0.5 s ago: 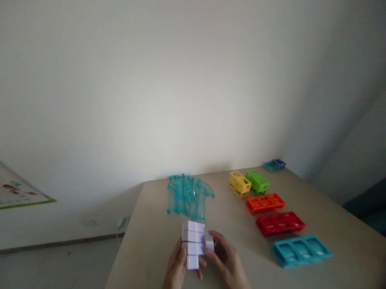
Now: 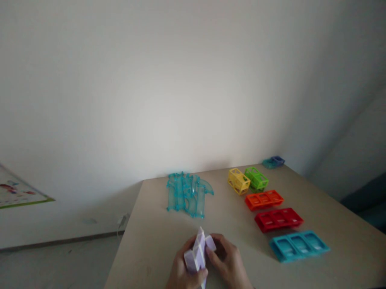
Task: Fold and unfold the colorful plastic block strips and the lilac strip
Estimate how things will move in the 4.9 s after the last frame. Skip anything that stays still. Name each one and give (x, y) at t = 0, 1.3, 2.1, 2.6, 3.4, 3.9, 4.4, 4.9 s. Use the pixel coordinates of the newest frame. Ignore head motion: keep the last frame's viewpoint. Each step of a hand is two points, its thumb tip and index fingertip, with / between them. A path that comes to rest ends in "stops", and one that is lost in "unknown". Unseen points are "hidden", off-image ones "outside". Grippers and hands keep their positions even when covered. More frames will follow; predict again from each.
lilac and white snake puzzle strip: (198, 252) (197, 239) (196, 238) (197, 236) (191, 236) (186, 236) (189, 235) (192, 236)
left hand: (206, 269)/(203, 237) (198, 253)/(194, 236) (200, 250)/(197, 235) (198, 250)/(195, 235) (196, 248)/(187, 233) (192, 247)/(183, 237) (191, 247)/(189, 239) (195, 251)/(196, 250)
right hand: (206, 249)/(205, 241) (211, 256)/(209, 229) (207, 252)/(206, 248) (205, 250)/(205, 258) (205, 242)/(205, 249) (202, 254)/(200, 250) (201, 257)/(196, 250) (201, 253)/(197, 250)

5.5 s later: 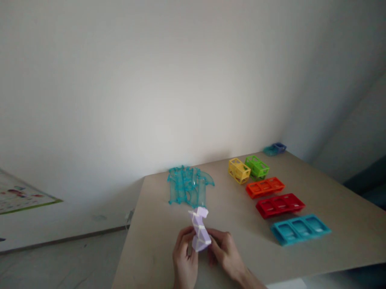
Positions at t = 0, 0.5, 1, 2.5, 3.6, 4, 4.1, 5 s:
lilac and white snake puzzle strip: (200, 230) (196, 224) (197, 221) (203, 223) (202, 222) (190, 217) (189, 222) (192, 231)
left hand: (198, 241)/(197, 235) (196, 236)/(195, 231) (195, 233)/(193, 230) (200, 234)/(200, 225) (199, 232)/(202, 232) (194, 231)/(198, 227) (193, 231)/(192, 221) (182, 217)/(199, 222)
right hand: (205, 235)/(199, 238) (203, 241)/(205, 254) (204, 238)/(201, 249) (207, 232)/(208, 238) (203, 241)/(200, 241) (206, 223)/(201, 231) (205, 220)/(201, 220) (209, 222)/(204, 212)

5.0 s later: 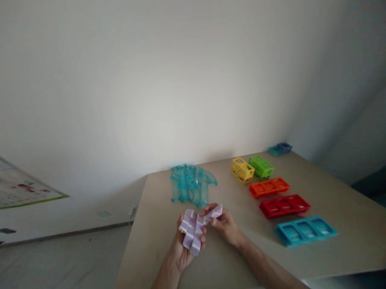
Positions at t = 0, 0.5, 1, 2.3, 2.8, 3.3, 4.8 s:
lilac and white snake puzzle strip: (195, 229) (195, 225) (199, 230) (202, 228) (198, 223) (197, 222) (194, 211)
left hand: (184, 215)/(201, 220) (182, 215)/(198, 218) (190, 216)/(205, 221) (192, 217)/(202, 214) (187, 217)/(201, 213) (185, 218)/(202, 220) (185, 217)/(196, 213)
right hand: (212, 221)/(207, 211) (207, 219)/(206, 212) (212, 217)/(205, 213) (214, 208)/(209, 204) (213, 207)/(213, 204) (215, 208)/(212, 201) (222, 237)/(211, 249)

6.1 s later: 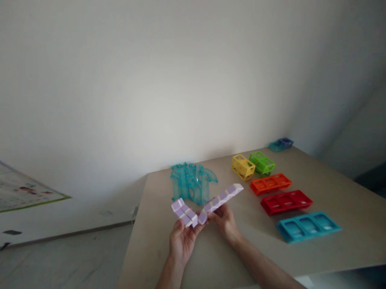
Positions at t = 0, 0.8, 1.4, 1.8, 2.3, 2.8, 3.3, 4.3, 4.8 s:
lilac and white snake puzzle strip: (202, 214) (202, 214) (204, 216) (205, 214) (206, 215) (204, 226) (206, 216) (211, 209) (205, 210)
left hand: (183, 219)/(188, 212) (187, 219)/(187, 211) (190, 218)/(189, 214) (192, 225)/(191, 217) (187, 217)/(186, 215) (192, 219)/(193, 217) (192, 217)/(192, 215) (198, 221)/(200, 222) (192, 217)/(193, 219)
right hand: (208, 211)/(210, 208) (205, 214)/(208, 210) (206, 217)/(205, 214) (212, 208)/(212, 208) (207, 215)/(208, 206) (211, 222)/(204, 207) (209, 218)/(207, 215) (209, 211)/(208, 211) unknown

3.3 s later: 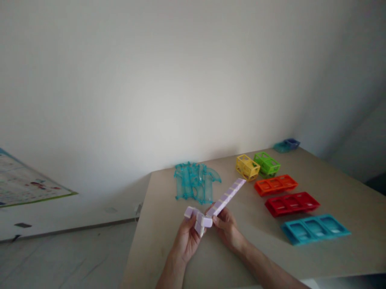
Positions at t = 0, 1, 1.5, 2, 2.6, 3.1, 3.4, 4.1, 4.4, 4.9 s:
lilac and white snake puzzle strip: (209, 215) (215, 208) (209, 209) (208, 205) (222, 213) (211, 214) (210, 218) (214, 211) (216, 208) (227, 203)
left hand: (196, 216)/(195, 214) (202, 220)/(203, 221) (195, 216)/(197, 217) (192, 214)/(197, 217) (199, 218)/(202, 215) (195, 219)/(206, 231) (200, 221)/(212, 236) (197, 218)/(206, 232) (195, 215)/(202, 227) (192, 216)/(193, 220)

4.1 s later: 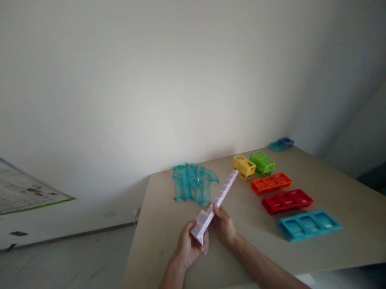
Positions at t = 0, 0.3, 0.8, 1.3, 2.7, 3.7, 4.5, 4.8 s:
lilac and white snake puzzle strip: (212, 210) (214, 208) (225, 202) (228, 236) (244, 216) (228, 236) (243, 227) (243, 226)
left hand: (196, 218)/(205, 231) (193, 216)/(200, 227) (191, 216)/(191, 220) (190, 216)/(185, 218) (195, 222)/(191, 210) (190, 217)/(187, 214) (189, 217)/(186, 211) (188, 215)/(185, 209)
right hand: (214, 203)/(210, 211) (214, 205)/(212, 214) (214, 207)/(213, 216) (199, 231)/(206, 225) (206, 211)/(206, 207) (201, 222)/(201, 213) stops

